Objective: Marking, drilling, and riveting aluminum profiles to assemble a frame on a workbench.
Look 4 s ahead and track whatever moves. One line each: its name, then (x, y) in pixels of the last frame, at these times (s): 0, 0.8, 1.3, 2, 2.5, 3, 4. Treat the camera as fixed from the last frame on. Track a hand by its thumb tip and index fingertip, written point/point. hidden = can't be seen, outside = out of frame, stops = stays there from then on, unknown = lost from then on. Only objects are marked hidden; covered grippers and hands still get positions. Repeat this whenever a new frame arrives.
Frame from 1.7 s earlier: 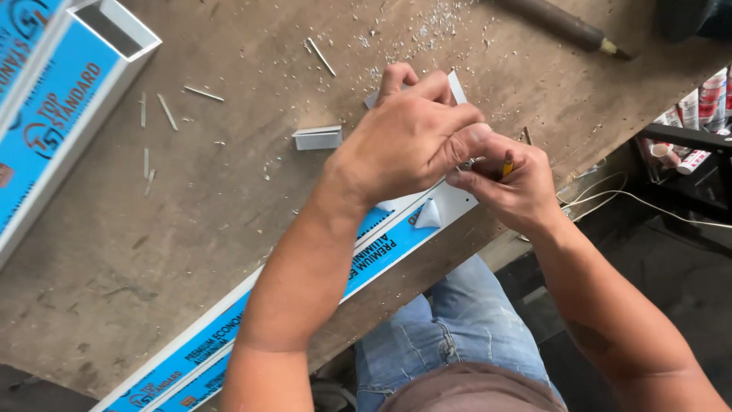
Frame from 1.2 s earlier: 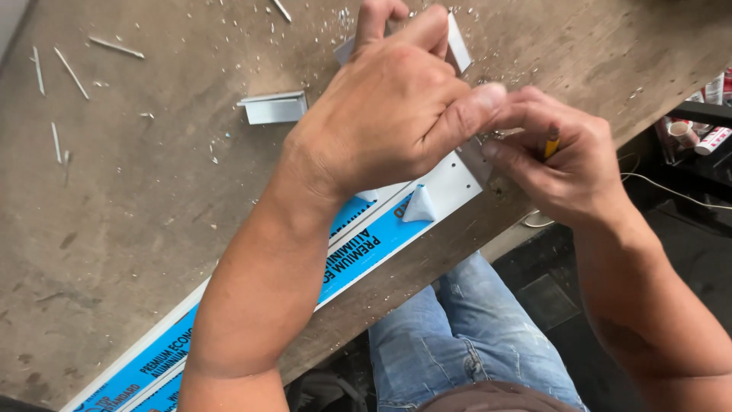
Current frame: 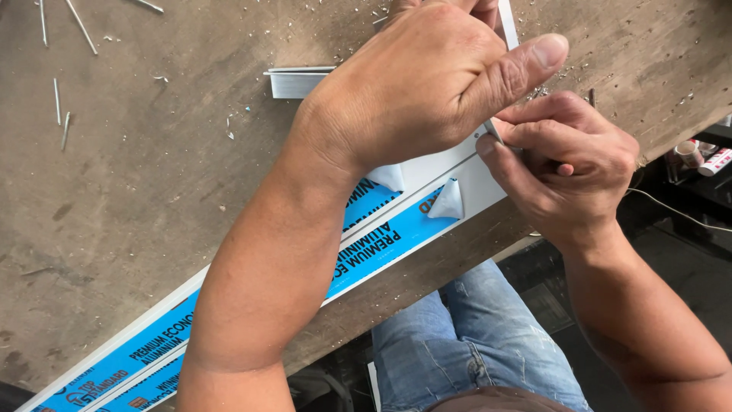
short yellow pencil: (563, 169) (603, 114) (612, 158) (729, 75) (700, 144) (548, 161) (521, 172)
left hand: (548, 55)/(461, 117) (560, 68)/(471, 113) (547, 83)/(481, 123) (551, 84)/(472, 126) (550, 80)/(472, 126) (552, 81)/(474, 130) (540, 81)/(480, 116)
right hand: (484, 134)/(499, 137) (616, 131)/(569, 109) (558, 212)/(584, 107) (706, 118)/(681, 98) (670, 156)/(621, 121) (519, 155)/(534, 149) (500, 158)/(501, 153)

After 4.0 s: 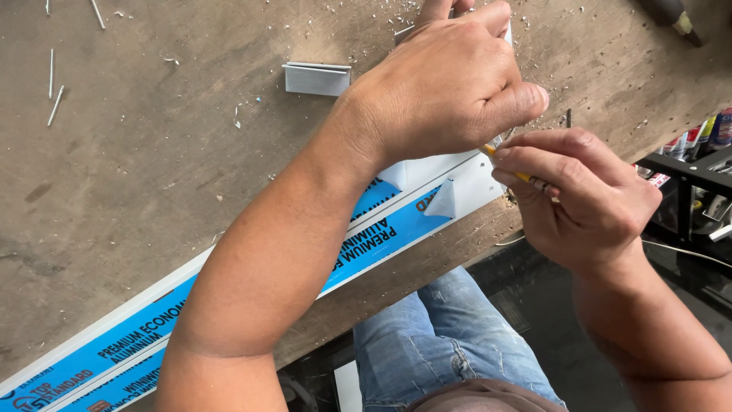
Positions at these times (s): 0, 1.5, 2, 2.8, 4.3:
short yellow pencil: (519, 174) (526, 145) (530, 142) (546, 133) hidden
left hand: (539, 95)/(480, 123) (557, 82)/(477, 113) (560, 83)/(472, 114) (558, 93)/(475, 135) (499, 245)/(495, 186)
right hand: (501, 160)/(502, 156) (495, 125)/(509, 126) (495, 121)/(517, 129) (498, 148)/(543, 145) (562, 79)/(566, 63)

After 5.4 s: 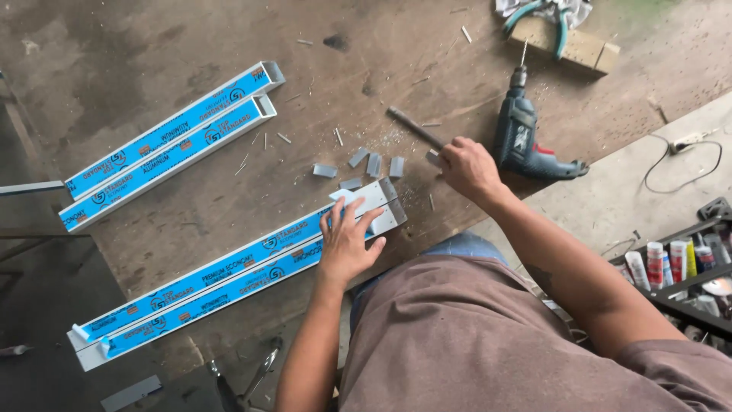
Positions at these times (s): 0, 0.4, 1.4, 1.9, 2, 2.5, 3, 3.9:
small aluminum angle bracket: (435, 159) (436, 161) (374, 234) (398, 259) (411, 259) (432, 238) (433, 223) hidden
wooden block: (563, 45) (563, 45) (631, 30) (444, 230) (434, 231) (445, 218) stops
teal-handled needle-nose pliers: (544, 14) (544, 14) (544, 14) (544, 14) (544, 14) (544, 14) (563, 12) (404, 258)
left hand: (385, 242)/(383, 210) (422, 179)/(423, 161) (365, 242)/(364, 246) (390, 266)/(385, 264) (403, 264)/(398, 262) (422, 241)/(421, 238) (426, 232)/(423, 226) (434, 275)/(432, 254)
right hand: (439, 159)/(446, 160) (534, 72)/(531, 57) (635, 68)/(638, 51) (473, 240)/(454, 218) (465, 240)/(447, 218) (543, 89)/(550, 72) (562, 39)/(571, 40) (426, 265)/(428, 266)

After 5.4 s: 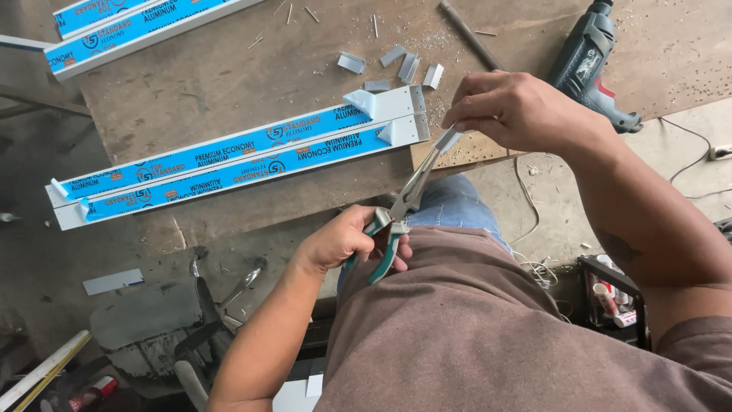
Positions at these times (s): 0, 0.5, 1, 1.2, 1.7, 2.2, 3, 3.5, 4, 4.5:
small aluminum angle bracket: (448, 140) (438, 146) (442, 145) (443, 146) (424, 140) (448, 145) (440, 154) stops
teal-handled needle-nose pliers: (397, 215) (389, 217) (395, 214) (396, 214) (398, 201) (435, 202) (455, 185) (429, 182) (424, 182) (423, 182)
dark teal electric drill: (587, 66) (587, 66) (587, 66) (587, 66) (587, 66) (594, 38) (579, 155) (534, 169) (528, 166) (523, 167)
left hand: (361, 259)/(403, 238) (353, 265)/(404, 241) (359, 261)/(408, 237) (371, 260)/(408, 238) (397, 231)/(417, 222) (439, 230)/(449, 224) (472, 240)/(482, 227) (466, 239)/(476, 228) stops
right hand: (455, 124)/(444, 123) (445, 124)/(432, 130) (449, 126)/(435, 130) (440, 131)/(439, 133) (527, 103)/(589, 34) (571, 80)/(623, 2) (633, 197)/(559, 129) (571, 200)/(510, 143) (568, 196)/(503, 139) (558, 196)/(496, 141)

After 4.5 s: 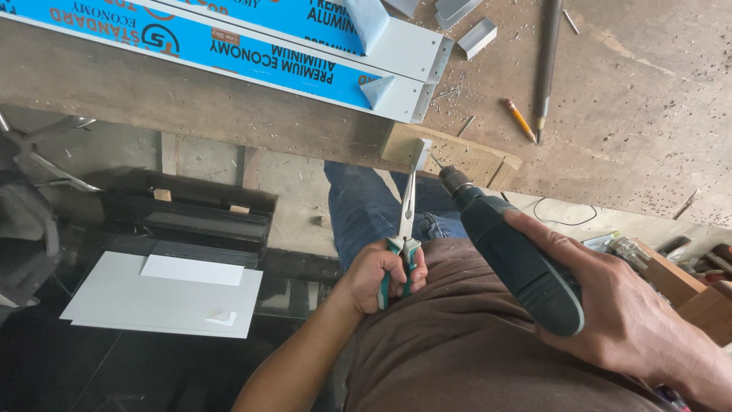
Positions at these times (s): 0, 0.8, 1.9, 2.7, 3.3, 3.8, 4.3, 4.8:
dark teal electric drill: (517, 256) (488, 241) (486, 228) (487, 215) (480, 218) (483, 217) (486, 220) (480, 225)
right hand: (540, 329)/(509, 207) (516, 320)/(485, 193) (504, 313)/(478, 200) (515, 300)/(473, 177) (499, 300)/(463, 180) (502, 291)/(464, 181) (506, 300)/(463, 177) (520, 299)/(457, 197)

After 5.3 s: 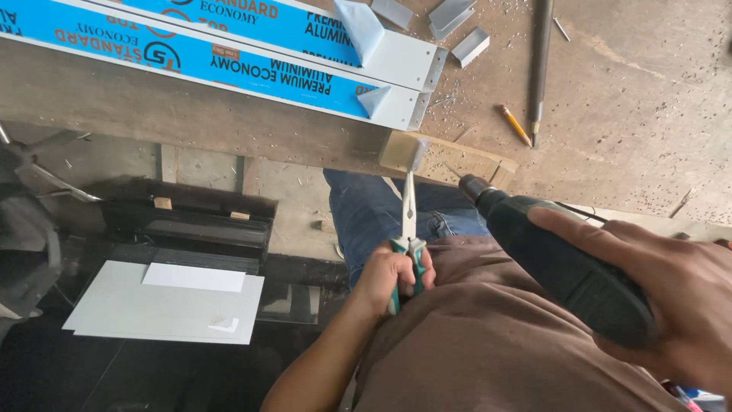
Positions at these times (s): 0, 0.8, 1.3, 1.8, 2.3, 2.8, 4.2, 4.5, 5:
teal-handled needle-nose pliers: (408, 235) (423, 237) stops
dark teal electric drill: (563, 261) (510, 267) (504, 269) (504, 270) (503, 270) (499, 270) (523, 251) (517, 260) (508, 261)
left hand: (411, 278)/(424, 270) (432, 281)/(446, 274) stops
right hand: (599, 338)/(541, 207) (527, 329)/(491, 216) (530, 339)/(486, 220) (528, 339)/(486, 223) (524, 340)/(483, 220) (525, 339)/(480, 225) (574, 308)/(500, 204) (539, 310)/(492, 209) (502, 308)/(475, 219)

